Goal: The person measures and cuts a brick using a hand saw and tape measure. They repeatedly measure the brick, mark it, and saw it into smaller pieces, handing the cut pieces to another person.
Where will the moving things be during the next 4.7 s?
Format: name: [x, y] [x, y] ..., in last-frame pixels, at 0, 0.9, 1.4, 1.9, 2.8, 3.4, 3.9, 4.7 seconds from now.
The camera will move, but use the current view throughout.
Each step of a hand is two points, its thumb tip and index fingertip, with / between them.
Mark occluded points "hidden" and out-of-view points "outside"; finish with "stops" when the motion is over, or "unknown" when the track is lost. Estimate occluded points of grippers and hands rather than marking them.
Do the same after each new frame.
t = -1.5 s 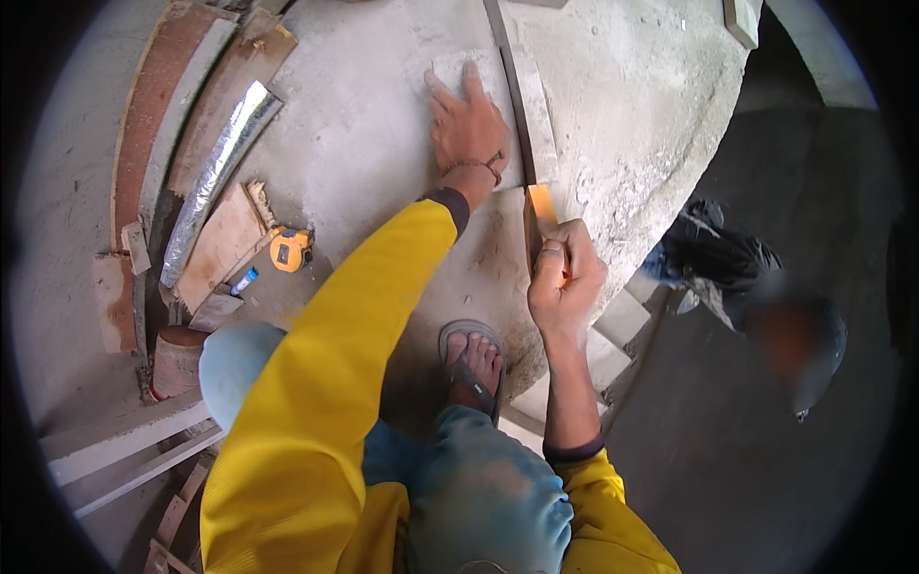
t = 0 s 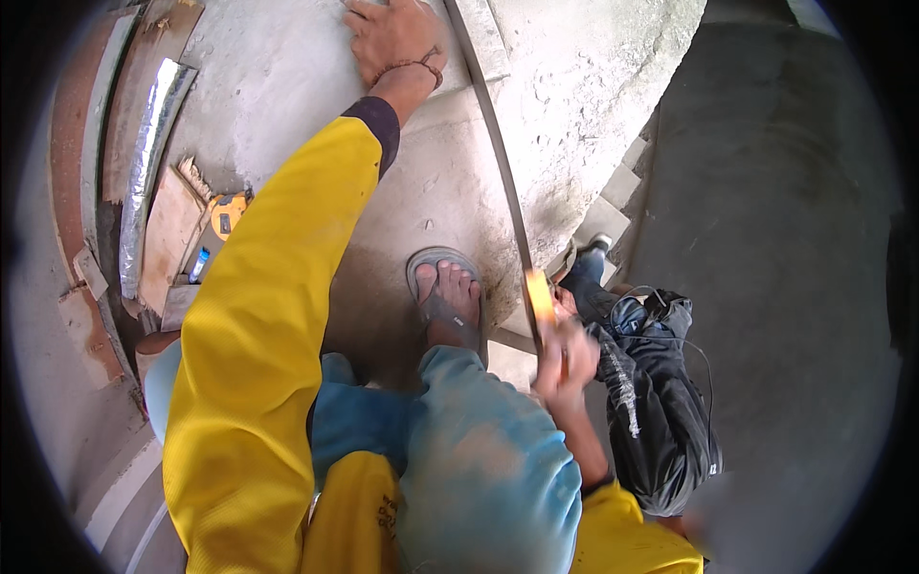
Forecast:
hand saw with orange handle: [511, 194] [489, 95] [486, 25] [490, 41] [449, 27] [499, 152] [493, 154] [474, 80]
flat grey brick with saw groove: [448, 32] [434, 3] [455, 6] [462, 11] [421, 23] [432, 17] [428, 20] [423, 11]
left hand: [416, 0]/outside outside [440, 0]/outside outside [411, 23]/[352, 11] [423, 18]/[353, 17] [412, 8]/[343, 13] [408, 4]/[341, 9]
right hand: [553, 315]/[543, 294] [551, 233]/[536, 221] [542, 119]/[527, 113] [524, 138]/[515, 127] [482, 135]/[475, 126] [536, 303]/[528, 294] [528, 289]/[519, 277] [494, 203]/[490, 182]

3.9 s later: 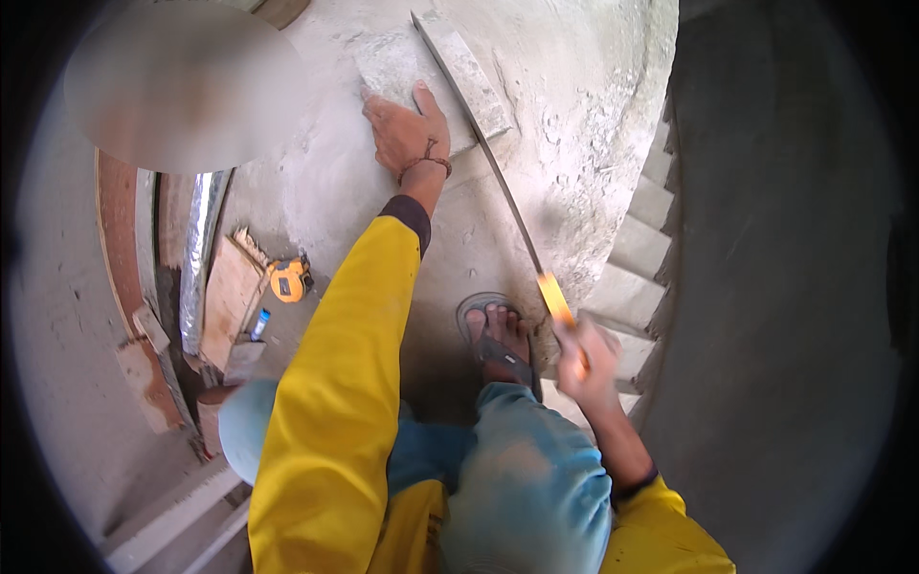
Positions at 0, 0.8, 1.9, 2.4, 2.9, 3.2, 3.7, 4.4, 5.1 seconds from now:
hand saw with orange handle: [514, 208] [493, 145] [471, 112] [473, 120] [483, 143] [495, 157] [452, 84] [572, 72] [560, 89]
flat grey brick with saw groove: [435, 90] [430, 82] [426, 80] [426, 76] [419, 81] [420, 68] [413, 55] [408, 63] [473, 131]
left hand: [418, 82]/[358, 94] [413, 78]/[356, 90] [416, 75]/[358, 84] [419, 76]/[361, 83] [419, 69]/[361, 76] [413, 64]/[357, 75] [408, 59]/[353, 67] [399, 67]/[341, 28] [485, 180]/[420, 90]
right hand: [562, 324]/[552, 315] [522, 252]/[515, 234] [514, 191]/[502, 180] [532, 224]/[527, 216] [553, 249]/[548, 249] [565, 276]/[560, 273] [523, 178]/[517, 171] [581, 188]/[585, 177] [531, 218]/[535, 180]

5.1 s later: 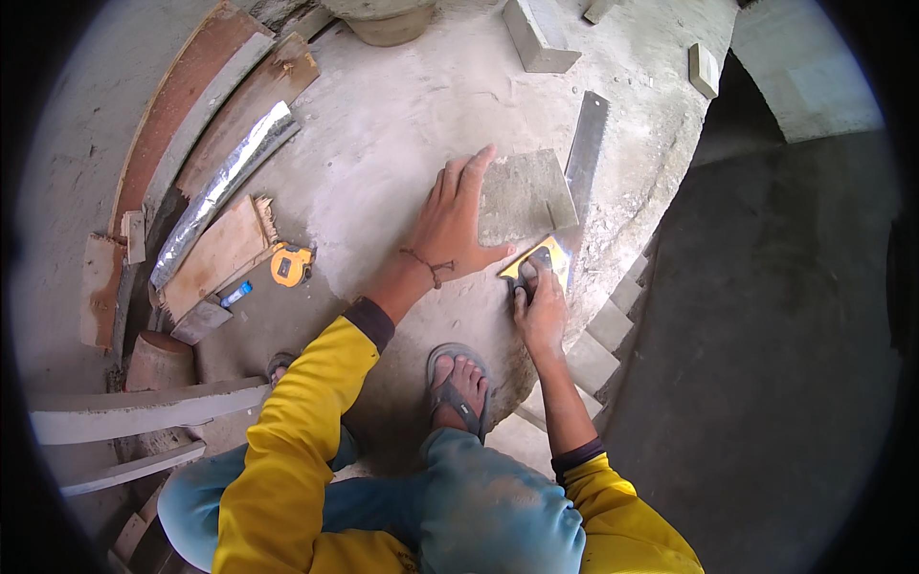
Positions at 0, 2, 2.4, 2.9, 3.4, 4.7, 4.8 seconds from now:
flat grey brick with saw groove: [520, 198] [458, 183] stops
yellow tape measure: [292, 265] [381, 197] [366, 143] [369, 131] [378, 126] [386, 196] [388, 210]
left hand: [504, 242]/[489, 153] [397, 232]/[408, 180] [402, 139]/[414, 138] [409, 119]/[404, 136] [406, 130]/[401, 139] [423, 178]/[423, 181] [424, 191]/[426, 193]
right hand: [518, 292]/[531, 261] [414, 197]/[415, 161] [459, 159]/[455, 131] [477, 133]/[479, 121] [480, 128]/[478, 115] [491, 178]/[483, 172] [492, 190]/[484, 182]

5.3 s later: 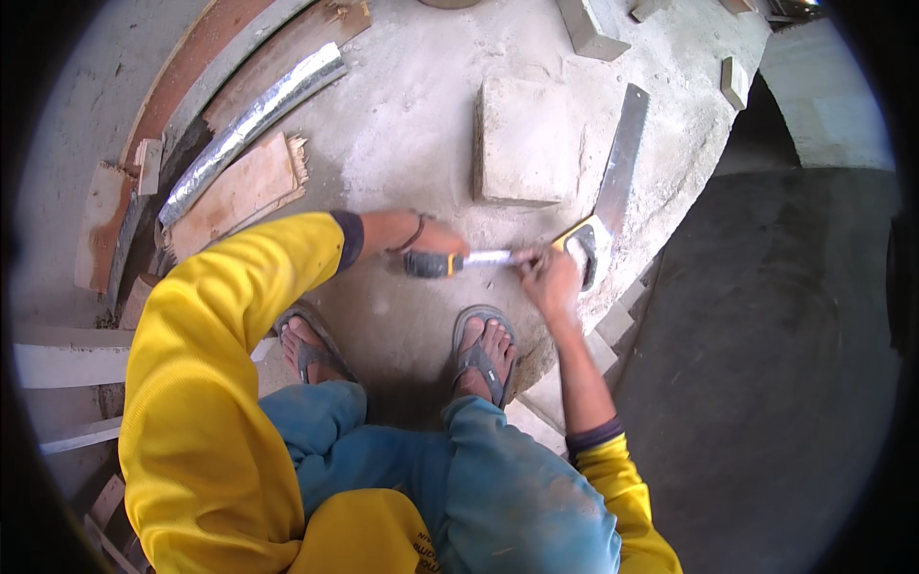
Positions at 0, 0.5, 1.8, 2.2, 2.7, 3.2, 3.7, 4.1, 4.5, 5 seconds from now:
hand saw with orange handle: [615, 187] [612, 192] [593, 123] [568, 96] [566, 99] [569, 130] [570, 92] [574, 137] [578, 176] [573, 204]
flat grey brick with saw groove: [520, 141] [520, 141] [543, 154] [535, 154] [533, 154] [532, 151] [538, 148] [535, 153] stops
yellow tape measure: [432, 263] [355, 206] [313, 165] stops
left hand: [459, 259]/[451, 266] [371, 225]/[369, 192] [513, 106]/[496, 88] stops
right hand: [527, 263]/[520, 255] [564, 273]/[572, 255] [619, 232]/[629, 211] [604, 170]/[610, 158] [605, 161]/[608, 152] [611, 194]/[618, 187] [603, 128]/[615, 126] [609, 205]/[622, 198] [609, 263]/[625, 253] [595, 291]/[616, 281]

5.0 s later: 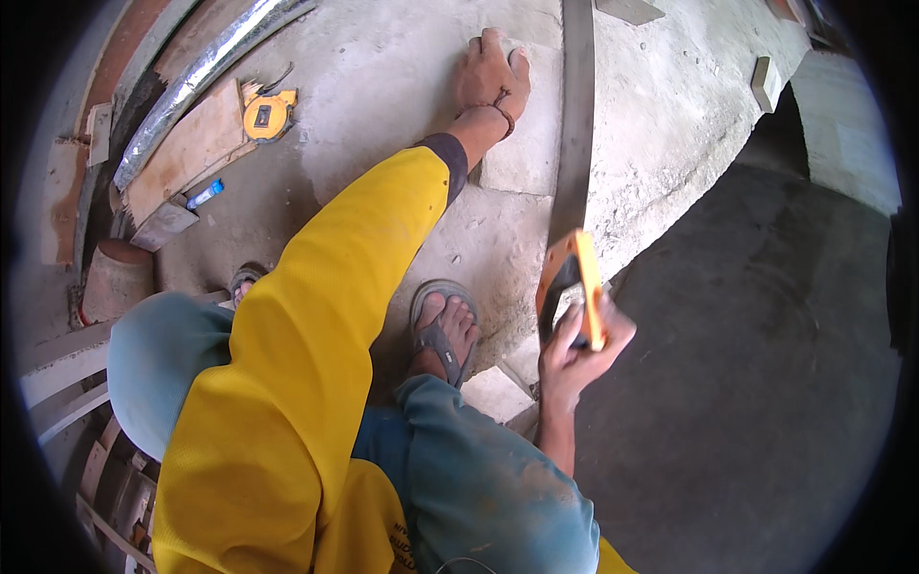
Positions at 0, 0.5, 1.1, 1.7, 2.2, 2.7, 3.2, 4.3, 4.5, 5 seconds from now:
hand saw with orange handle: [572, 187] [582, 105] [581, 60] [592, 58] [570, 199] [576, 199] [571, 175] [616, 55] [670, 152] [673, 131]
flat grey brick with saw groove: [533, 122] [536, 117] [536, 115] [542, 111] [543, 103] [545, 104] [540, 103] [536, 95] [551, 107] [573, 100]
thick grey cut brick piece: [627, 9] [627, 9] [627, 9] [627, 9] [627, 9] [627, 9] [627, 9] [627, 9] [627, 9] outside
left hand: [521, 53]/[496, 34] [524, 53]/[497, 35] [527, 52]/[502, 34] [528, 96]/[485, 59] [531, 87]/[487, 56] [529, 88]/[484, 56] [525, 85]/[482, 56] [522, 88]/[482, 56] [518, 83]/[478, 52] [648, 13]/outside
right hand: [578, 297]/[606, 289] [608, 200]/[627, 195] [603, 141]/[621, 136] [623, 115]/[623, 131] [559, 337]/[558, 336] [571, 335]/[564, 350] [582, 297]/[575, 312] [641, 150]/[632, 153] [639, 267]/[639, 266] [602, 188]/[628, 179]

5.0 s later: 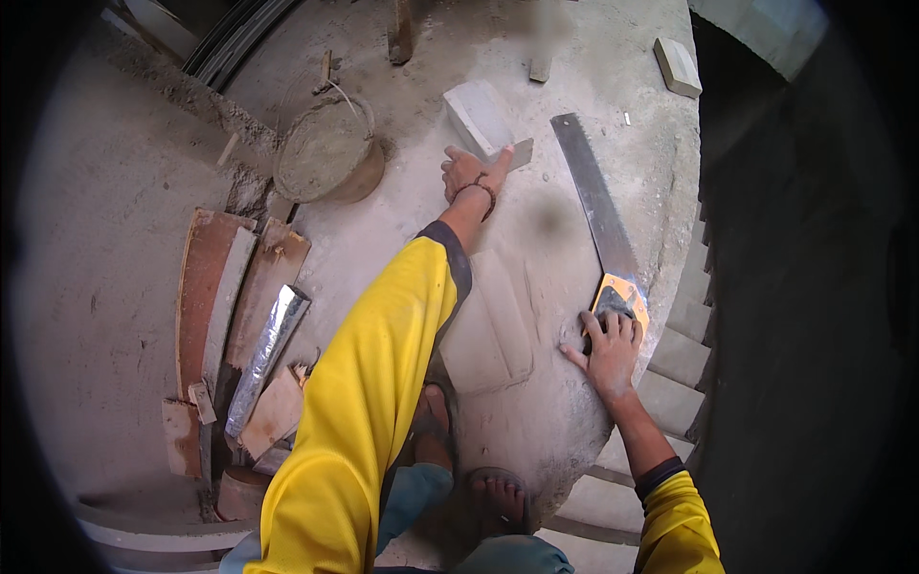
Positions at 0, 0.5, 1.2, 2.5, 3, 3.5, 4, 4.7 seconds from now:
hand saw with orange handle: [607, 237] [591, 239] [572, 237] [588, 242] [605, 234] [601, 239] [499, 329] [499, 376]
flat grey brick with saw groove: [485, 323] [485, 323] [485, 323] [485, 323] [479, 314] [459, 334] [466, 330] [454, 335]
thick grey cut brick piece: [484, 123] [456, 125] hidden hidden hidden hidden hidden hidden
left hand: [511, 153]/[450, 152] [487, 120]/[438, 132] unknown
right hand: [574, 338]/[592, 314] [562, 349]/[578, 328] [570, 333]/[572, 320] [575, 353]/[575, 336] [568, 343]/[582, 317] [588, 328]/[601, 299] [552, 443]/[569, 414] [544, 474]/[544, 471]

